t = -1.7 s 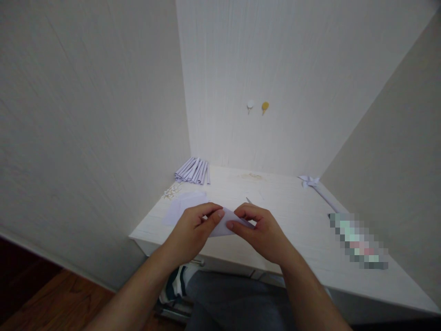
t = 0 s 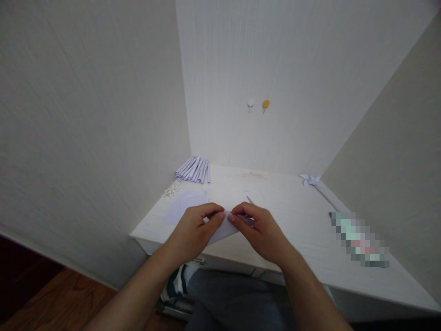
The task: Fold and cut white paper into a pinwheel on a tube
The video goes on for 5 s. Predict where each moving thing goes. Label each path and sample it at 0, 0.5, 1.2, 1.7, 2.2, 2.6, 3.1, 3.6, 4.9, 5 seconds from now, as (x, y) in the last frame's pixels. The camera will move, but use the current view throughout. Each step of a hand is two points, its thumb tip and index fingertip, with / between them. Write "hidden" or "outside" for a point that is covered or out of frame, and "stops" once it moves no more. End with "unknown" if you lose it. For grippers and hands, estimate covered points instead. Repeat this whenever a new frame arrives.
white paper square: (225, 227) (226, 228) (223, 217) (226, 216) (230, 219) (233, 221) (234, 222) (236, 226) (219, 199) (219, 199)
left hand: (225, 213)/(231, 219) (225, 215)/(229, 220) (220, 206)/(220, 210) (220, 207)/(221, 209) (225, 213)/(224, 214) (227, 214)/(226, 216) (225, 216)/(224, 220) (229, 221)/(227, 228) (214, 200)/(210, 205) (214, 200)/(209, 205)
right hand: (230, 217)/(229, 222) (230, 217)/(229, 223) (231, 218)/(233, 215) (235, 212)/(238, 210) (236, 210)/(240, 207) (234, 209)/(231, 212) (245, 199)/(246, 216) (244, 198)/(245, 214) (229, 221)/(230, 234) (229, 221)/(230, 234)

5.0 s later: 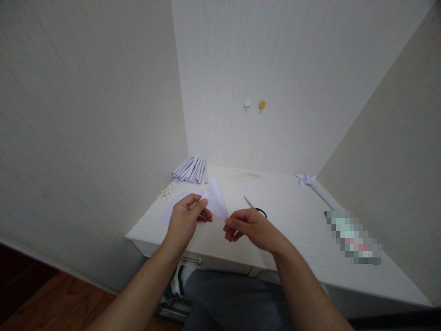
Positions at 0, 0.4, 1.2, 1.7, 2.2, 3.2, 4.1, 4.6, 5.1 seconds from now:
white paper square: (215, 199) (214, 199) (226, 210) (226, 211) (230, 217) (232, 225) (223, 208) (222, 207) (220, 205)
left hand: (209, 200)/(205, 205) (208, 200)/(205, 205) (221, 210)/(218, 216) (221, 210)/(218, 216) (224, 214)/(220, 220) (226, 221)/(221, 226) (216, 209)/(213, 215) (216, 208)/(212, 214) (213, 206)/(209, 211)
right hand: (225, 221)/(226, 233) (226, 222)/(228, 234) (228, 210)/(229, 218) (230, 208)/(231, 216) (233, 206)/(235, 213) (238, 202)/(237, 212) (228, 213)/(230, 221) (227, 213)/(229, 223) (225, 215)/(227, 226)

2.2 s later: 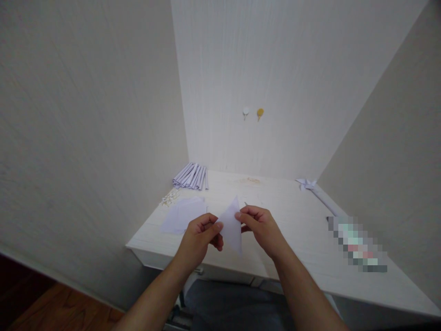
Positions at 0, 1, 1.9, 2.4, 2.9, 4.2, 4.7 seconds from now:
white paper square: (232, 224) (233, 233) (224, 216) (224, 215) (221, 213) (214, 206) (227, 206)
left hand: (225, 222)/(221, 228) (227, 229)/(223, 234) (217, 217)/(215, 222) (217, 216)/(213, 222) (215, 214)/(211, 219) (209, 210)/(206, 217) (217, 215)/(216, 214)
right hand: (234, 214)/(236, 221) (239, 209)/(238, 219) (230, 221)/(231, 229) (229, 221)/(230, 231) (226, 223)/(228, 234) (226, 227)/(227, 237) (235, 210)/(235, 215)

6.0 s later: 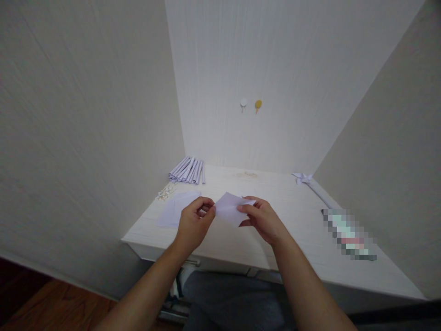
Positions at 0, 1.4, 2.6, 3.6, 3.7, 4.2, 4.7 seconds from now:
white paper square: (230, 209) (228, 218) (213, 226) (185, 210) (189, 210) (197, 206) (200, 205)
black-handled scissors: (247, 202) (247, 202) (251, 212) (224, 271) (226, 270) (226, 278) (226, 279)
left hand: (215, 207)/(215, 207) (219, 214)/(224, 209) (212, 226)/(211, 224) (178, 214)/(177, 198) (180, 212)/(178, 198) (188, 207)/(186, 204) (193, 208)/(191, 204)
right hand: (237, 206)/(237, 205) (227, 215)/(226, 211) (253, 213)/(257, 213) (230, 283)/(226, 267) (238, 290)/(223, 274) (218, 305)/(229, 290) (221, 306)/(230, 290)

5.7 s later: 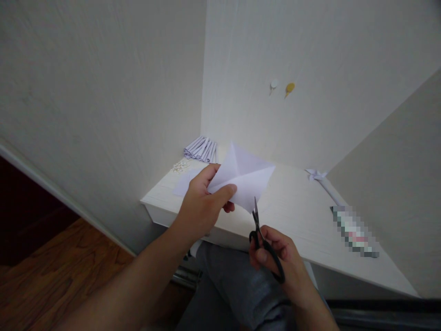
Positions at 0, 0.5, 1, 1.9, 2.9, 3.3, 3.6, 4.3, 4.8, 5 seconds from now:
white paper square: (241, 177) (242, 175) (243, 177) (243, 177) (244, 183) (245, 183) (245, 184) stops
left hand: (236, 186)/(233, 178) (236, 184)/(234, 175) (238, 186)/(236, 177) (238, 186)/(235, 177) (241, 190)/(237, 181) (241, 192)/(238, 183) (244, 192)/(239, 184) (245, 193)/(242, 186) stops
right hand: (254, 252)/(254, 251) (251, 255)/(248, 251) (251, 255)/(251, 253) (252, 249)/(258, 255) (248, 248)/(260, 255) (245, 250)/(259, 255) (245, 245)/(259, 253) stops

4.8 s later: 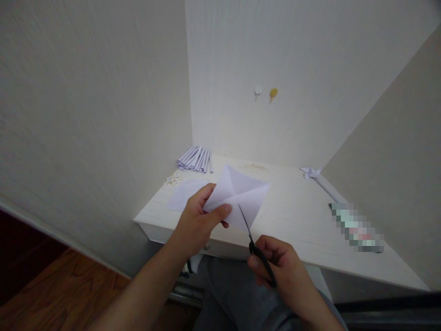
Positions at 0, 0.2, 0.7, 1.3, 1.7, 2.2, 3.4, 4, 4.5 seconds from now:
white paper square: (236, 196) (237, 196) (237, 197) (238, 197) (237, 199) (221, 197) (234, 186) stops
black-handled scissors: (253, 245) (254, 245) (254, 247) (255, 248) (254, 250) (281, 231) (264, 235) (252, 250) (253, 250)
left hand: (235, 205)/(231, 197) (235, 207)/(232, 197) (234, 207)/(230, 197) (234, 208)/(229, 199) (234, 208)/(227, 201) (216, 197)/(211, 195) (229, 189)/(226, 199) stops
right hand: (241, 259)/(260, 265) (243, 260)/(260, 266) (242, 265)/(261, 266) (243, 262)/(260, 266) (243, 266)/(262, 268) (251, 245)/(262, 234) (251, 241)/(254, 244) (235, 274)/(250, 264) (235, 271)/(254, 266)

